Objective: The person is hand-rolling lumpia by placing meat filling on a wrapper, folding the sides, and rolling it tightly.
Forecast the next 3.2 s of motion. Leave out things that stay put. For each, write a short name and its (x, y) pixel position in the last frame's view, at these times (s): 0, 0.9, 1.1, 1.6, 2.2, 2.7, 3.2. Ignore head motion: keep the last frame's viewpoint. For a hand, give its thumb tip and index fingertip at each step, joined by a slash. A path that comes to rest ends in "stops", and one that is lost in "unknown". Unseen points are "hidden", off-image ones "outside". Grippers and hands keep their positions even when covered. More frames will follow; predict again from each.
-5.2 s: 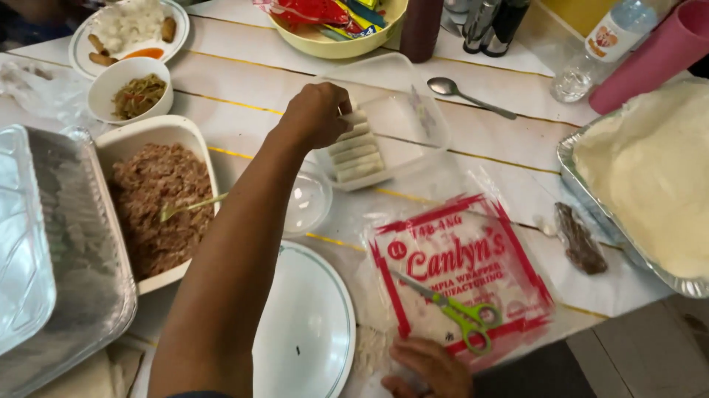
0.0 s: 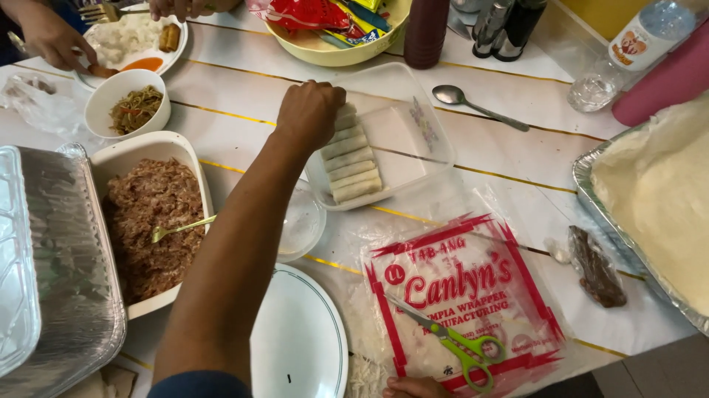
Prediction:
rolled lumpia: (341, 112) (342, 193) (334, 254) outside outside stops
left hand: (317, 114)/(328, 112) (337, 199)/(340, 195) (330, 263)/(331, 250) outside outside outside outside
right hand: (392, 392)/(385, 388) outside/(389, 390) outside/(399, 393) outside outside outside outside

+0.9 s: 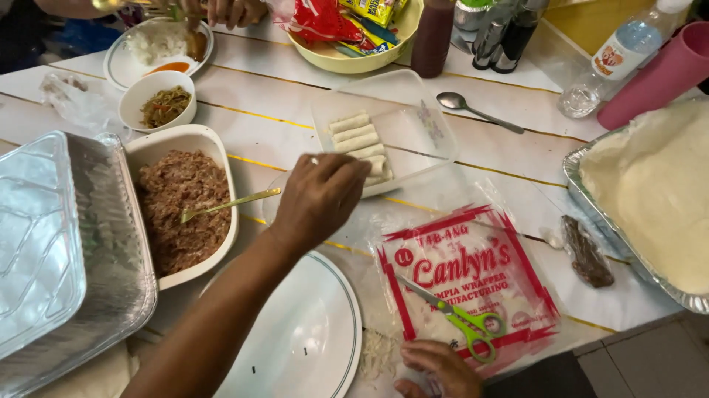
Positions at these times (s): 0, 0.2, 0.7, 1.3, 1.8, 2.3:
rolled lumpia: (368, 167) (361, 217) (340, 358) outside outside outside
left hand: (363, 173)/(366, 168) (357, 226)/(359, 212) (344, 366)/(344, 338) outside/(315, 392) outside/(310, 397) outside/(308, 397)
right hand: (393, 381)/(403, 350) (405, 380)/(413, 349) (370, 381)/(377, 360) outside outside outside

